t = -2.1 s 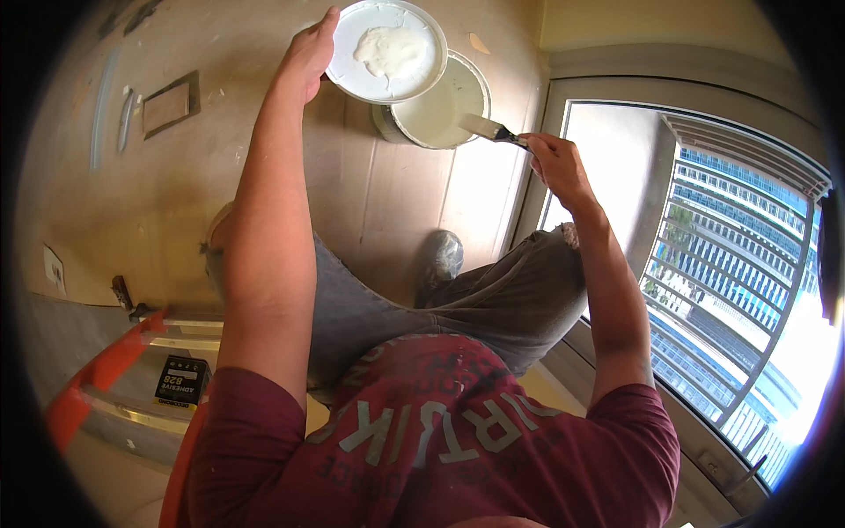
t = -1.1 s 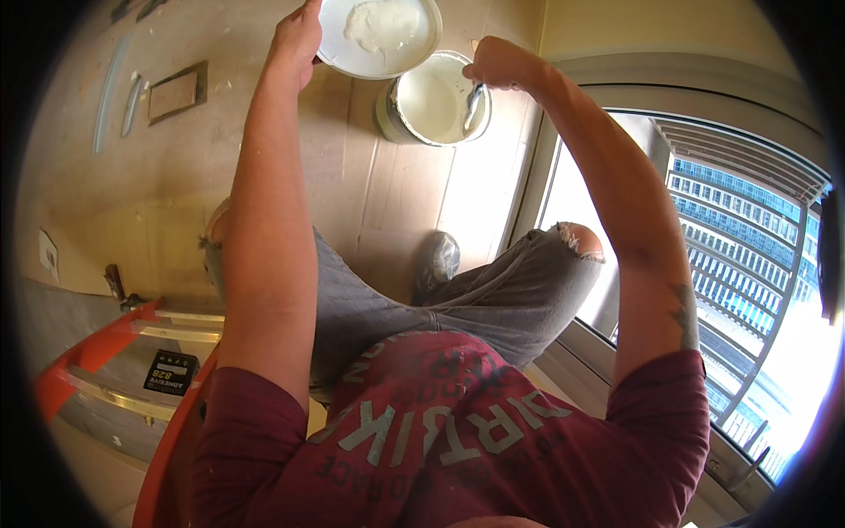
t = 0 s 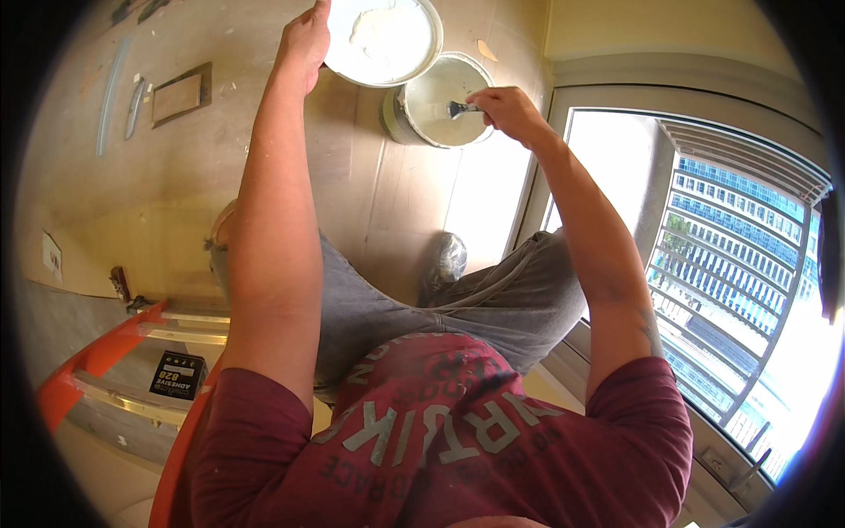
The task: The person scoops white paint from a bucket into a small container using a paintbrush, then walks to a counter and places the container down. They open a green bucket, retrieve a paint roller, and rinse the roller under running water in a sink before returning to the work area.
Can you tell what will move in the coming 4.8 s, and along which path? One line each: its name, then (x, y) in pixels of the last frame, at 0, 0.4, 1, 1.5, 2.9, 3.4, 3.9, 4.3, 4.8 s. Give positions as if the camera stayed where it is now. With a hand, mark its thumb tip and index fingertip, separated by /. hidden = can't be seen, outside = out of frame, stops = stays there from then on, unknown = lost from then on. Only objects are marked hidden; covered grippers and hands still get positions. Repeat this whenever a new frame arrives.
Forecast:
round white plastic lid with paint: (380, 36) (401, 69) (411, 68) (406, 66) (403, 67) (403, 67) (404, 66) (395, 60) (396, 58)
putty knife with black and yellow handle: (458, 108) (518, 100) (453, 86) (471, 78) (453, 78) (448, 71) (452, 78) (503, 110) (510, 140)
left hand: outside/(329, 11) (364, 21)/(360, 33) (373, 20)/(373, 34) (365, 20)/(365, 33) (366, 20)/(367, 34) (367, 19)/(369, 35) (369, 20)/(369, 34) (357, 14)/(358, 29) (358, 11)/(359, 27)
right hand: (481, 98)/(473, 105) (559, 111)/(542, 107) (491, 111)/(480, 92) (518, 101)/(507, 87) (491, 96)/(485, 84) (485, 98)/(477, 81) (484, 111)/(475, 91) (534, 138)/(522, 118) (540, 158)/(528, 143)

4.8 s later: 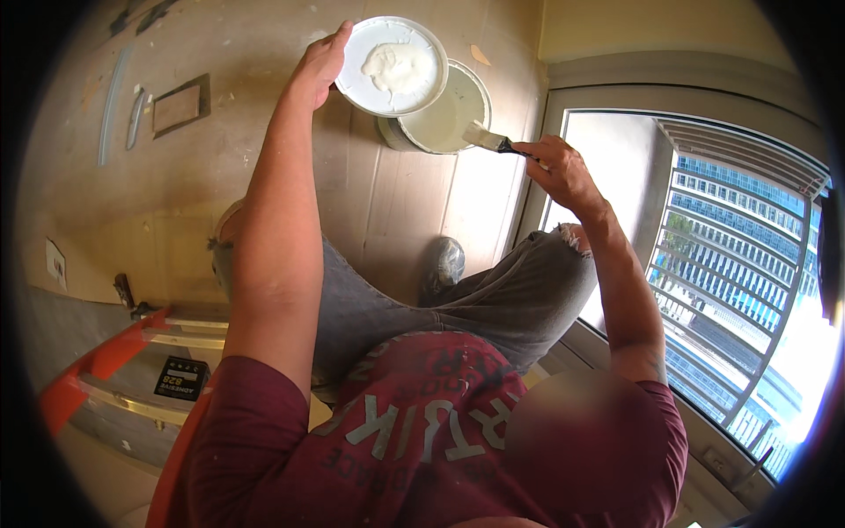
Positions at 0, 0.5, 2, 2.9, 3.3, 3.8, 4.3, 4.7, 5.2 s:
round white plastic lid with paint: (389, 66) hidden (369, 42) (402, 67) (397, 69) (384, 66) (375, 66) (399, 74) (401, 73)
putty knife with black and yellow handle: (503, 144) (502, 138) (454, 115) (441, 80) (442, 83) (488, 105) (472, 116) (441, 93) (444, 84)
right hand: (533, 162)/(521, 147) (532, 147)/(523, 140) (480, 108)/(474, 113) (474, 112)/(468, 97) (487, 110)/(481, 94) (515, 107)/(506, 110) (504, 111)/(495, 118) (485, 105)/(479, 94) (479, 111)/(474, 98)

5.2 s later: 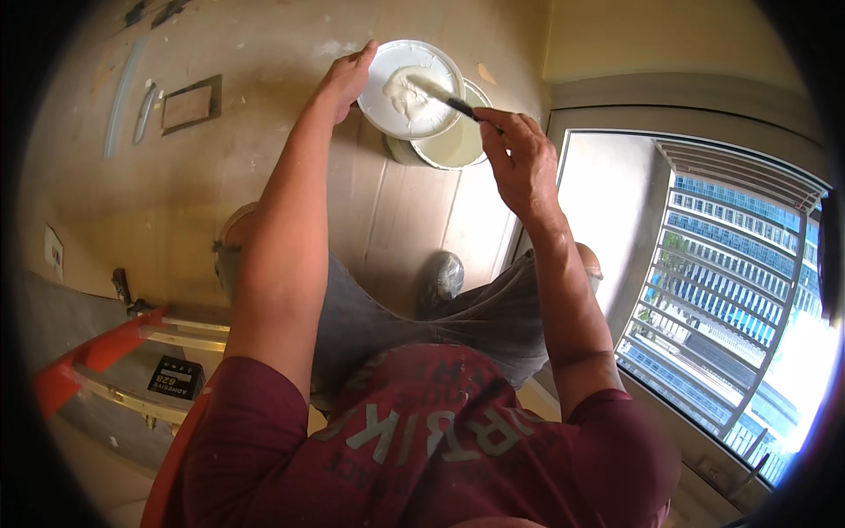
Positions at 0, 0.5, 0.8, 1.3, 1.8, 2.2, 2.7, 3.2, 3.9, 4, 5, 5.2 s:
round white plastic lid with paint: (411, 88) (398, 85) (396, 77) (398, 70) (399, 71) (388, 67) (377, 70) (342, 72) (428, 231) (441, 270) outside outside
putty knife with black and yellow handle: (454, 102) (498, 117) (497, 156) (499, 150) (499, 155) (524, 164) (518, 162) (501, 152) (600, 213) (601, 216) outside hidden
left hand: (374, 42)/(374, 55) (364, 39)/(364, 53) (358, 33)/(359, 47) (355, 26)/(357, 41) (354, 24)/(356, 40) (345, 22)/(347, 38) (332, 27)/(337, 43) (292, 35)/(306, 42) (201, 220)/(285, 192) (199, 282)/(295, 230) outside unknown
right hand: (487, 128)/(482, 115) (526, 147)/(519, 125) (522, 176)/(514, 162) (531, 164)/(524, 157) (529, 159)/(521, 168) (552, 164)/(543, 179) (548, 164)/(540, 172) (537, 154)/(524, 161) (613, 227)/(601, 220) (615, 232)/(606, 230) outside unknown

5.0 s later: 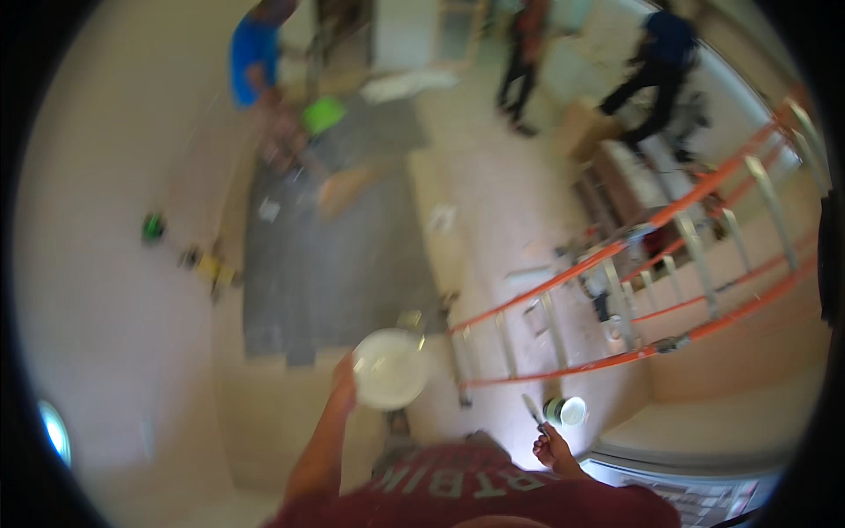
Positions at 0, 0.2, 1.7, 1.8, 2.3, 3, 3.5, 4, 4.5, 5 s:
round white plastic lid with paint: (389, 368) (334, 349) (413, 95) (409, 86) (402, 63) (444, 43) (462, 29) (476, 23) (498, 20) (503, 17)
putty knife with black and yellow handle: (536, 416) (512, 369) (512, 186) (509, 164) (497, 100) (503, 75) (499, 47) (511, 26) (533, 36) (534, 27)
left hand: (349, 353)/(365, 356) (294, 337)/(313, 336) (396, 80)/(406, 89) (392, 70)/(401, 79) (388, 51)/(393, 59) (431, 33)/(436, 39) (451, 20)/(456, 25) (466, 17)/(470, 21) (490, 14)/(493, 18) (497, 11)/(499, 15)
right hand: (546, 423)/(540, 430) (522, 367)/(517, 374) (504, 193)/(500, 195) (509, 166)/(503, 169) (500, 101)/(496, 104) (505, 76)/(503, 79) (500, 47)/(497, 48) (512, 27)/(509, 28) (531, 35)/(530, 37) (533, 27)/(532, 29)

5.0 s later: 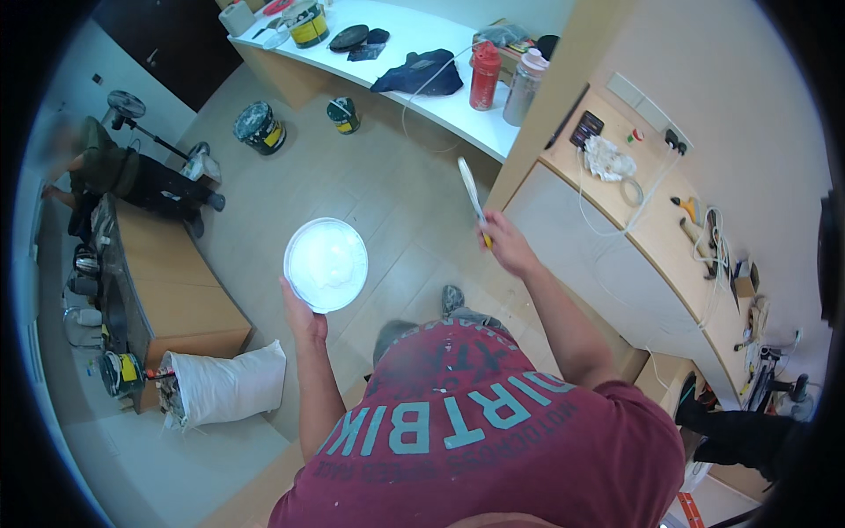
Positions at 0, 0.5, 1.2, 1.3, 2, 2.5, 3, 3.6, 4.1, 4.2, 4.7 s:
round white plastic lid with paint: (325, 265) (297, 126) (342, 63) (347, 58) (364, 50) (411, 70) (399, 72) (400, 67) stops
putty knife with black and yellow handle: (475, 203) (425, 60) (450, 28) (457, 32) (438, 65) (477, 50) (458, 60) (433, 74) (434, 86) (437, 86) (438, 96)
dark navy cloth: (420, 74) (420, 74) (411, 57) (416, 60) (414, 76) stops
small rectangular metal scraper: (417, 62) (417, 62) (432, 40) (437, 46) (416, 65) (452, 59) (448, 73) stops
left hand: (282, 280)/(300, 263) (262, 148)/(281, 143) (309, 77)/(326, 82) (314, 71)/(332, 77) (332, 61)/(347, 68) (387, 71)/(395, 81) (382, 68)/(379, 78) (374, 75)/(372, 82) stops
right hand: (481, 224)/(478, 221) (418, 73)/(433, 72) (435, 39)/(445, 47) (441, 45)/(448, 54) (426, 62)/(427, 73) (459, 52)/(464, 63) (449, 61)/(465, 66) (431, 78)/(439, 76) (437, 87)/(443, 83) (440, 90)/(446, 86) (439, 99)/(446, 92)

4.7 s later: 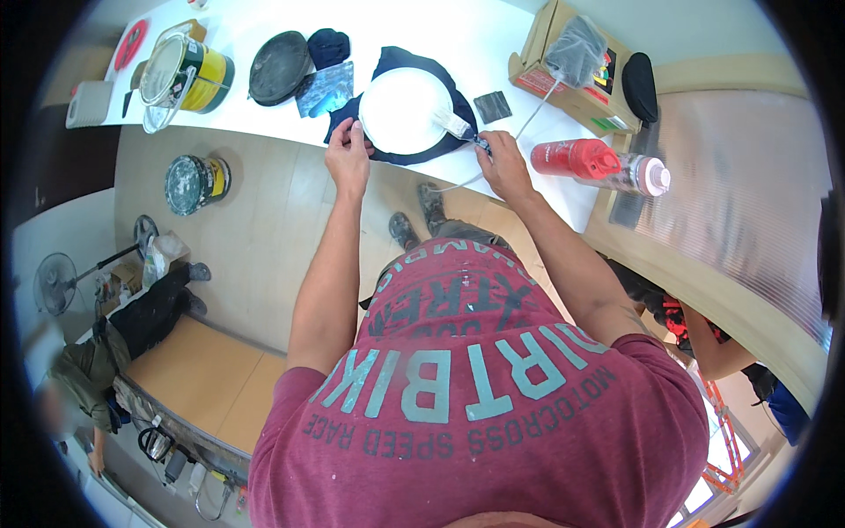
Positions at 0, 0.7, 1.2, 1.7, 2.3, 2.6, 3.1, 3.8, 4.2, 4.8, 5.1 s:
large green bucket with yellow label: (201, 183) (201, 183) (201, 183) (201, 183) (201, 189) (205, 202) (211, 211) (217, 213) (226, 218) stops
paint-splattered green bucket lid: (184, 185) (184, 185) (184, 185) (184, 185) (186, 186) (190, 202) (198, 209) (192, 212) (188, 211) (176, 231) (189, 252)
left hand: (356, 124)/(353, 121) (320, 247)/(315, 246) (285, 306)/(301, 303) (193, 277)/(200, 278) (186, 209)/(188, 215) (230, 237)/(234, 241) (205, 198)/(204, 193) (215, 215)/(217, 207) (210, 221)/(212, 215) (193, 245)/(193, 240) (204, 285)/(203, 277)
right hand: (478, 151)/(482, 133) (367, 193)/(367, 199) (334, 235)/(340, 226) (207, 191)/(219, 191) (213, 180)/(225, 174) (203, 181)/(212, 176) (214, 194)/(219, 194) (223, 210)/(235, 200) (223, 206)/(234, 199) (273, 195)/(287, 196) (250, 212)/(274, 204)

